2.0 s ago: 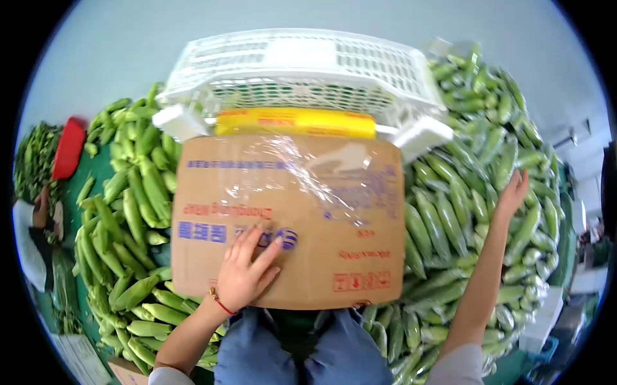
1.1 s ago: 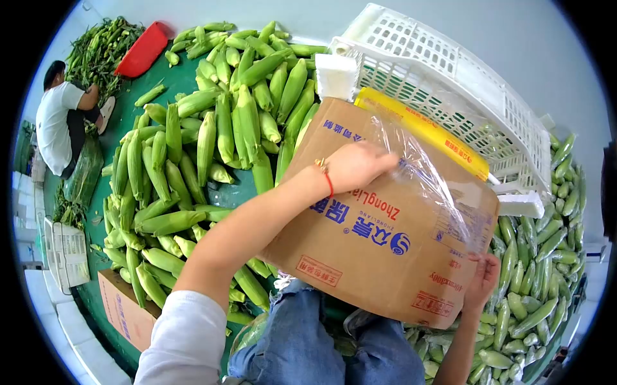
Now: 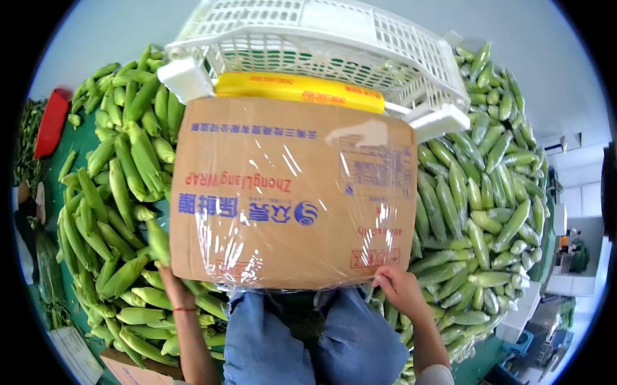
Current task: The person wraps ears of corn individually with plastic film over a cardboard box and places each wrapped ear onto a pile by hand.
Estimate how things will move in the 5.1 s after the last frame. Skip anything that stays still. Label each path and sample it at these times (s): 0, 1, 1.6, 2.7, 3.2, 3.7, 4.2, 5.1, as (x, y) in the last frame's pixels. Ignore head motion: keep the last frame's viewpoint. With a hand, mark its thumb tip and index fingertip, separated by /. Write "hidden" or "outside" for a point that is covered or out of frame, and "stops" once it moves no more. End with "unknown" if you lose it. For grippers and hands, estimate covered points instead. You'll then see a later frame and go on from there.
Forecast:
green ear of corn: (159, 242) (298, 218) (305, 274) (346, 256) (311, 238) (424, 254) (526, 176) hidden
left hand: (167, 262)/(168, 251) (200, 209)/(200, 207) (310, 290)/(306, 244) (325, 210)/(339, 177) (232, 178)/(243, 171) (330, 304)/(335, 242) (292, 250)/(307, 220) (202, 290)/(184, 280)
right hand: (378, 277)/(379, 276) (326, 223)/(346, 198) (324, 269)/(340, 252) (367, 237)/(325, 253) (353, 272)/(357, 236) (502, 236)/(494, 196) (515, 181)/(523, 187) (386, 268)/(385, 271)

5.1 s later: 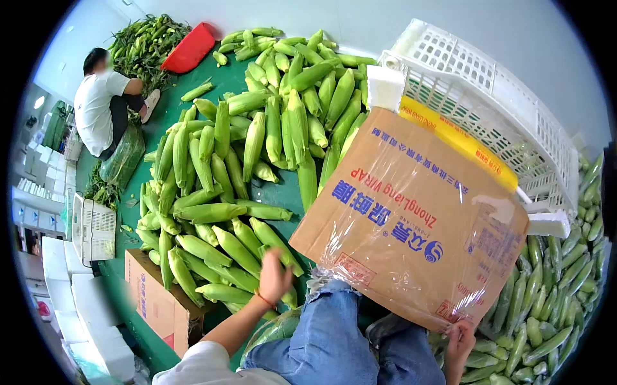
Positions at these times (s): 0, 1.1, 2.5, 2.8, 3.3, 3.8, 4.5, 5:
green ear of corn: (257, 250) (432, 277) (453, 217) (402, 310) (470, 271) (477, 305) hidden hidden
left hand: (292, 267)/(282, 250) (405, 288)/(442, 267) (451, 187)/(469, 155) (447, 195)/(465, 162) (480, 209)/(499, 189) (417, 263)/(412, 273) (406, 206)/(423, 174) (334, 245)/(340, 241)
right hand: (457, 326)/(454, 329) (447, 332)/(451, 332) (442, 234)/(463, 202) (414, 334)/(423, 302) (484, 270)/(432, 267) (536, 315)/(547, 284) (532, 291)/(546, 281) (479, 305)/(479, 304)

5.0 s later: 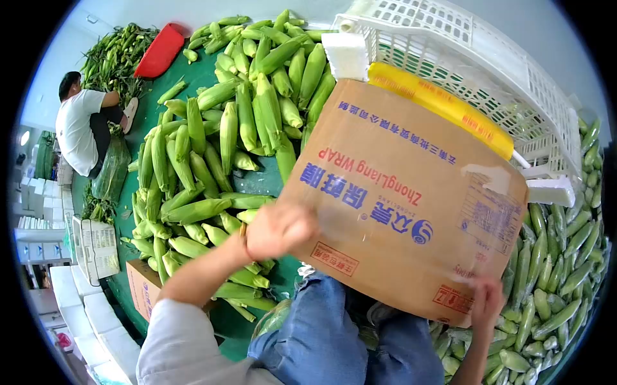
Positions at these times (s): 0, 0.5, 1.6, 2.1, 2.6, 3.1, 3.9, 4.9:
green ear of corn: (246, 241) (247, 239) (429, 238) (405, 274) (415, 224) (466, 273) (511, 306) hidden
left hand: (307, 234)/(312, 229) (260, 220)/(261, 208) (326, 238)/(326, 226) (390, 293)/(409, 239) (428, 170)/(445, 133) (465, 218)/(458, 152) (426, 310)/(428, 271) (367, 150)/(366, 144)
right hand: (480, 284)/(480, 283) (448, 316)/(449, 314) (442, 242)/(455, 232) (417, 267)/(429, 266) (422, 250)/(442, 219) (476, 270)/(412, 282) (564, 277)/(565, 258) (488, 235)/(486, 232)

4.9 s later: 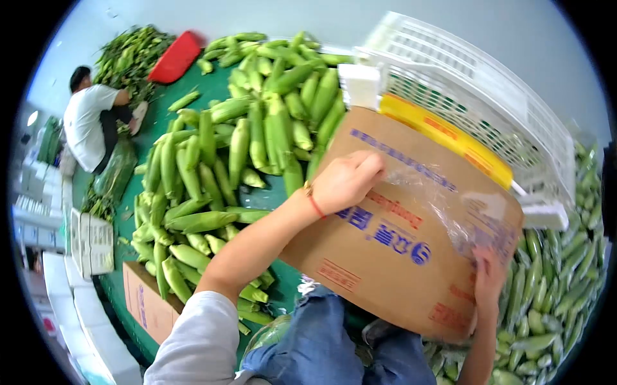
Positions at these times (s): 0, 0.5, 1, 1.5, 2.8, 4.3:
green ear of corn: (201, 221) (199, 221) (353, 245) (422, 258) (450, 204) (459, 316)
left hand: (375, 178)/(375, 173) (222, 232)/(216, 210) (304, 260)/(323, 239) (401, 288)/(421, 272) (439, 173)/(444, 157) (368, 267)/(379, 286)
right hand: (483, 258)/(481, 255) (446, 330)/(445, 329) (439, 335)/(443, 330) (436, 268)/(455, 252) (435, 220)/(452, 188) (527, 315)/(535, 285)

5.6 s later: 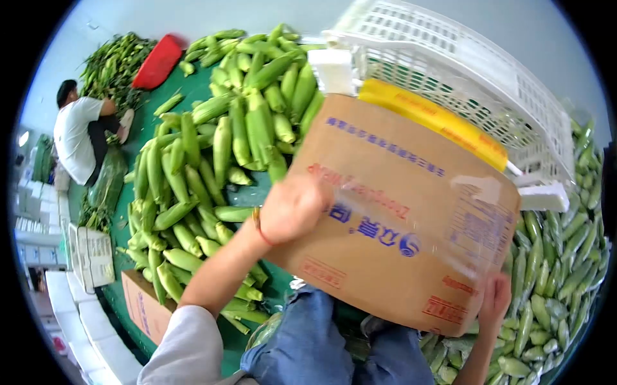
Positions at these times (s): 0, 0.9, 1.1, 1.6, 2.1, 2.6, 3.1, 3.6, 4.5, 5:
green ear of corn: (234, 214) (208, 161) (410, 285) (413, 259) (413, 262) (416, 236) (374, 304) (456, 285) (522, 311) hidden
left hand: (321, 199)/(323, 198) (224, 182)/(209, 165) (364, 287)/(404, 281) (361, 298)/(373, 272) (399, 242)/(401, 234) (403, 176)/(413, 134) (407, 176)/(427, 150) (454, 235)/(468, 203) (424, 334)/(469, 308) (364, 279)/(390, 259)
right hand: (489, 283)/(488, 282) (441, 325)/(441, 323) (437, 330)/(437, 328) (427, 265)/(443, 253) (429, 257)/(439, 256) (386, 283)/(404, 249) (379, 316)/(400, 288) (458, 264)/(395, 289) (553, 300)/(558, 270) unknown

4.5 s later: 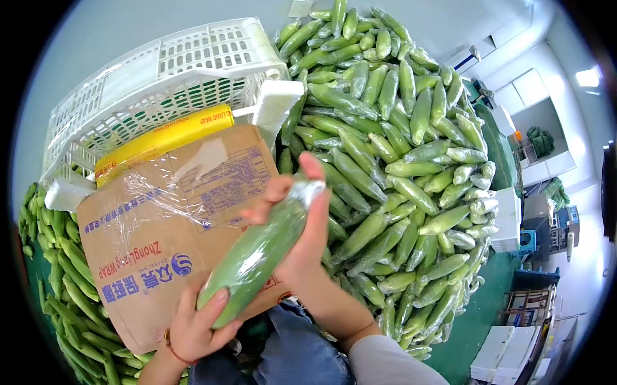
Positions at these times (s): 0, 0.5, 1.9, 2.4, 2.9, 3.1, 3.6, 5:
green ear of corn: (258, 255) (467, 121) hidden hidden hidden hidden hidden hidden
green ear of corn: hidden hidden (114, 373) (116, 333) (131, 296) (138, 299) (154, 331) (106, 312)
left hand: (240, 326)/(225, 288) (181, 317)/(171, 292) (105, 369)/(110, 364) (163, 336)/(143, 313) (169, 325)/(155, 316) (102, 295)/(99, 294) (212, 341)/(188, 304) (111, 249)/(109, 233)
right hand: (323, 192)/(302, 159) (479, 131)/(473, 128) (275, 295)/(275, 290) (277, 299)/(278, 296) (195, 280)/(199, 248) (189, 276)/(196, 251) (198, 303)/(218, 287) (172, 274)/(150, 313)

